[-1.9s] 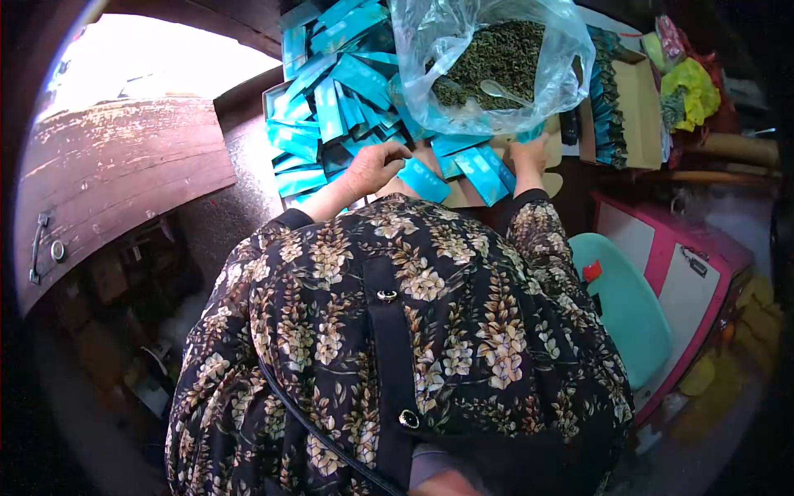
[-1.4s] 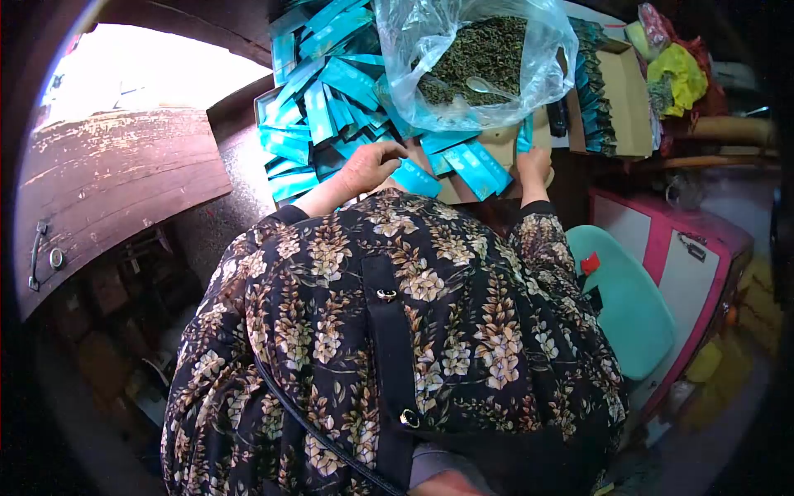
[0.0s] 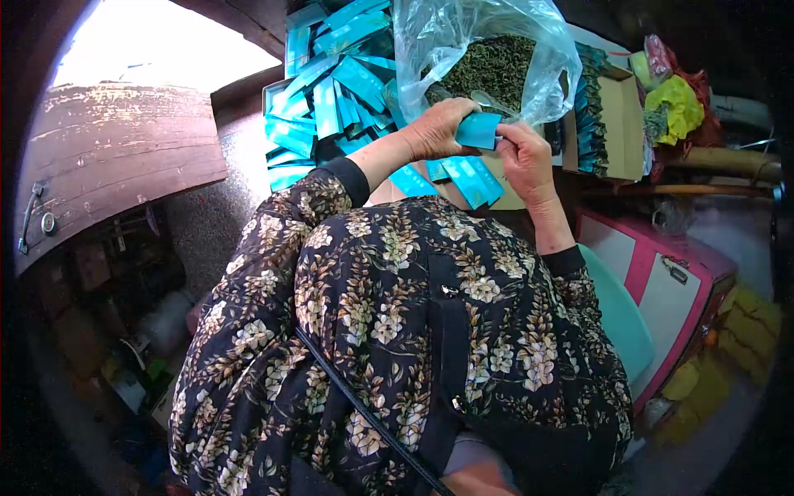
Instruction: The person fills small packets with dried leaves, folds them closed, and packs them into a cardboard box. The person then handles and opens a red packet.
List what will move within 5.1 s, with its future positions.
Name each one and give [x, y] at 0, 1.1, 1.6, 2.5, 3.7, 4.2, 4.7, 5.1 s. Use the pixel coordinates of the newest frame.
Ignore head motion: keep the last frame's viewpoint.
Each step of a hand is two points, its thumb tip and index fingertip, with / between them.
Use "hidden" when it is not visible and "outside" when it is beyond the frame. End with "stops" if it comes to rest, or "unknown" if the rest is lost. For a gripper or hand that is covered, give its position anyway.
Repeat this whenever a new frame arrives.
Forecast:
teal foil packet: [478, 130] [469, 120] [468, 114] [464, 103] [455, 104] [458, 108] [466, 97] [476, 78]
clear plastic spoon: [489, 100] hidden hidden [488, 100] [472, 94] [485, 80] [499, 64] [511, 69]
left hand: [477, 154]/[480, 113] [474, 146]/[476, 100] [480, 140]/[478, 105] [474, 128]/[469, 85] [463, 127]/[456, 87] [464, 128]/[459, 91] [474, 118]/[467, 85] [485, 99]/[475, 71]
right hand: [502, 139]/[500, 132] [474, 141]/[475, 112] [483, 137]/[475, 99] [509, 104]/[508, 98] [487, 95]/[484, 95] [500, 77]/[497, 74] [522, 75]/[513, 65] [538, 78]/[530, 67]

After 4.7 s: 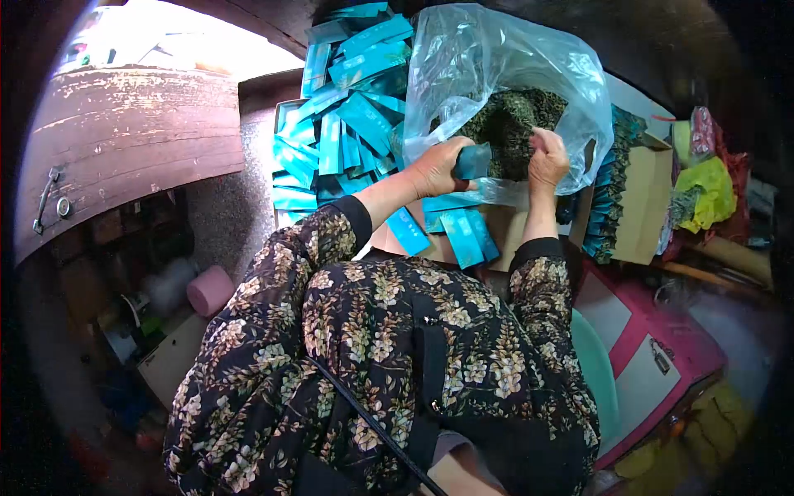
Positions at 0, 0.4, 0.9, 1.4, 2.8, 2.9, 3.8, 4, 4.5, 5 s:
teal foil packet: [471, 162] [488, 142] [490, 137] [510, 137] [484, 137] [485, 139] [491, 135] [489, 134] [505, 145] [494, 144]
clear plastic spoon: [522, 122] [532, 135] [520, 141] hidden [517, 139] [517, 133] [529, 139] [525, 143] [522, 144] [517, 145]
left hand: [474, 188]/[475, 149] [492, 169]/[488, 132] [489, 160]/[490, 127] [509, 158]/[508, 129] [487, 163]/[482, 129] [486, 164]/[483, 131] [487, 158]/[485, 127] [484, 157]/[483, 129] [503, 171]/[504, 137] [493, 171]/[492, 135]
right hand: [543, 142]/[535, 129] [557, 154]/[550, 141] [548, 157]/[540, 150] [532, 141]/[528, 142] [536, 141]/[533, 139] [536, 138]/[533, 134] [558, 152]/[553, 147] [553, 154]/[547, 150] [520, 149]/[522, 154] [542, 150]/[543, 155]

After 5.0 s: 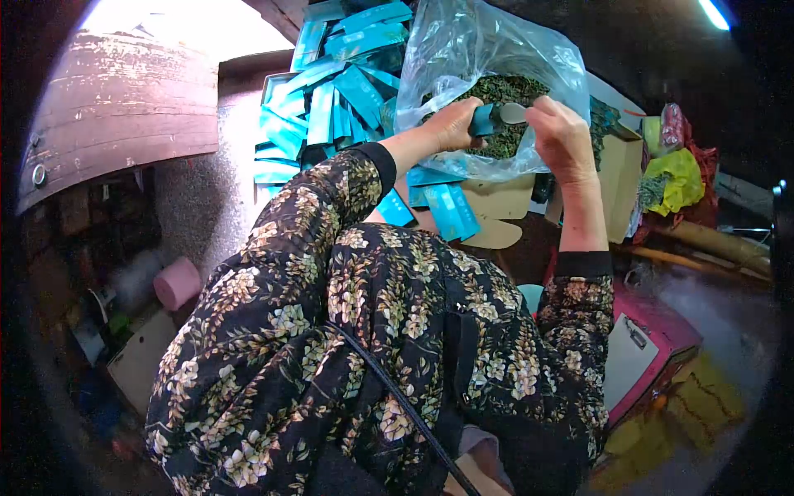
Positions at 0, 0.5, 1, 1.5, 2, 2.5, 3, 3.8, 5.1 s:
teal foil packet: [484, 120] [459, 123] [456, 126] [462, 122] [470, 115] [479, 113] [488, 115] [482, 113] [489, 122]
clear plastic spoon: [514, 114] [481, 145] [485, 111] [501, 107] [510, 115] [506, 119] [505, 110] [518, 130] hidden
left hand: [482, 144]/[482, 112] [462, 146]/[458, 114] [461, 147]/[458, 114] [464, 143]/[462, 113] [472, 138]/[469, 105] [477, 135]/[476, 105] [488, 139]/[491, 107] [490, 141]/[490, 97] [493, 150]/[502, 102]
right hand: [536, 119]/[536, 124] [499, 142]/[494, 143] [505, 117]/[501, 113] [524, 119]/[522, 113] [536, 127]/[534, 122] [531, 127]/[528, 124] [523, 110]/[520, 114] [535, 146]/[533, 138] [512, 118]/[509, 108]

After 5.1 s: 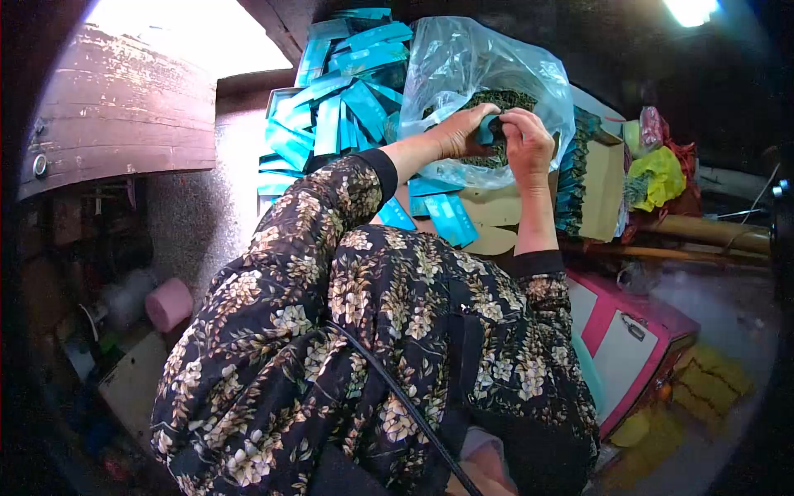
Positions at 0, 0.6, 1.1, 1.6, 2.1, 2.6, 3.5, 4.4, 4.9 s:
teal foil packet: [489, 129] [494, 132] [535, 198] [514, 208] [510, 207] [542, 212] [541, 193] [632, 189] [595, 151]
left hand: [492, 156]/[499, 112] [497, 159]/[495, 106] [487, 170]/[493, 121] [475, 164]/[489, 129] [475, 162]/[489, 132] [490, 178]/[492, 159] [519, 191]/[526, 181] [548, 179]/[548, 171] [504, 186]/[499, 180]
right hand: [510, 123]/[507, 115] [492, 149]/[502, 142] [545, 213]/[549, 208] [521, 221]/[523, 217] [522, 219]/[524, 216] [564, 232]/[567, 226] [580, 227]/[584, 215] [651, 215]/[649, 211] [607, 159]/[607, 156]

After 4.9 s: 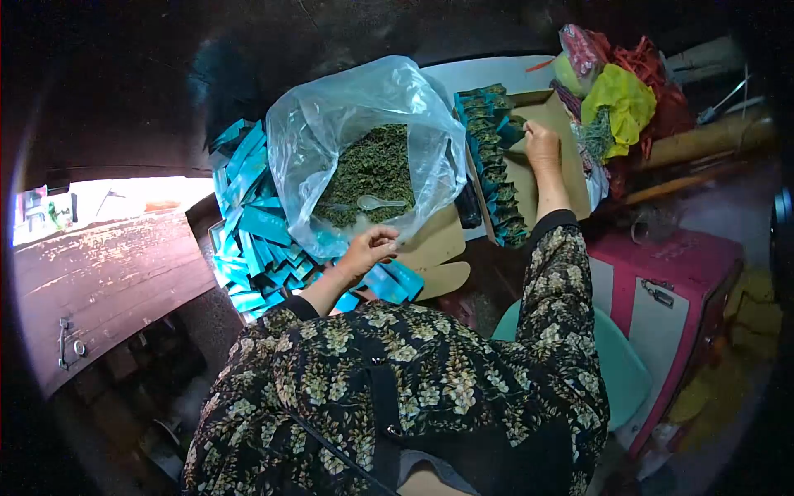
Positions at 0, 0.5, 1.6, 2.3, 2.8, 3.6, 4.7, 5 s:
teal foil packet: [404, 275] [404, 275] [404, 275] [404, 275] [414, 260] [410, 253] [423, 260] [430, 261]
left hand: [395, 246]/[396, 236] [396, 239]/[396, 230] [380, 247]/[383, 243] [344, 286]/[348, 281] [324, 293]/[329, 285] [309, 277]/[317, 266] [325, 286]/[329, 279] [326, 287]/[331, 280]
right hand: [528, 131]/[526, 127] [518, 121]/[514, 113] [525, 131]/[516, 112] [422, 283]/[428, 282] [430, 266]/[430, 267] [433, 232]/[432, 233] [421, 279]/[441, 258] [432, 278]/[448, 257]

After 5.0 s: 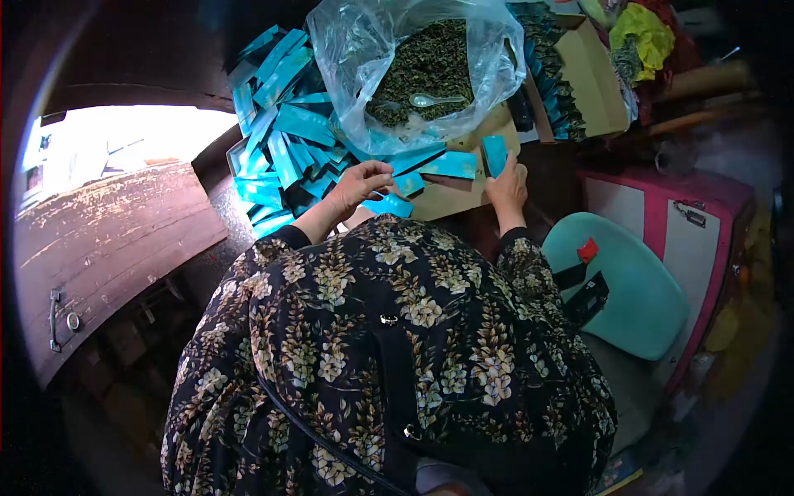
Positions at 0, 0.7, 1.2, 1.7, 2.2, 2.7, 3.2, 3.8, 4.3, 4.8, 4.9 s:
clear plastic spoon: [429, 100] [429, 100] [429, 100] [428, 106] [426, 112] [439, 77] [443, 60] [446, 53] [439, 58] [417, 58] [411, 58]
teal foil packet: [495, 155] [430, 154] [407, 120] [394, 113] [374, 105] [374, 109] [398, 95] [397, 78] [404, 76] [410, 71] [409, 70]
left hand: [391, 176]/[391, 173] [437, 183]/[443, 127] [424, 152]/[404, 112] [417, 143]/[395, 105] [399, 131]/[377, 99] [399, 134]/[378, 102] [419, 118]/[395, 90] [417, 101]/[391, 77] [417, 102]/[394, 67] [432, 100]/[405, 65] [431, 100]/[403, 65]
right hand: [494, 177]/[511, 153] [452, 148]/[425, 129] [451, 80]/[443, 61] [447, 99]/[447, 96] [423, 102]/[422, 100] [450, 68]/[447, 71] [457, 59]/[453, 57] [470, 49]/[469, 46] [467, 53]/[459, 48] [420, 60]/[414, 60] [414, 57]/[415, 55]

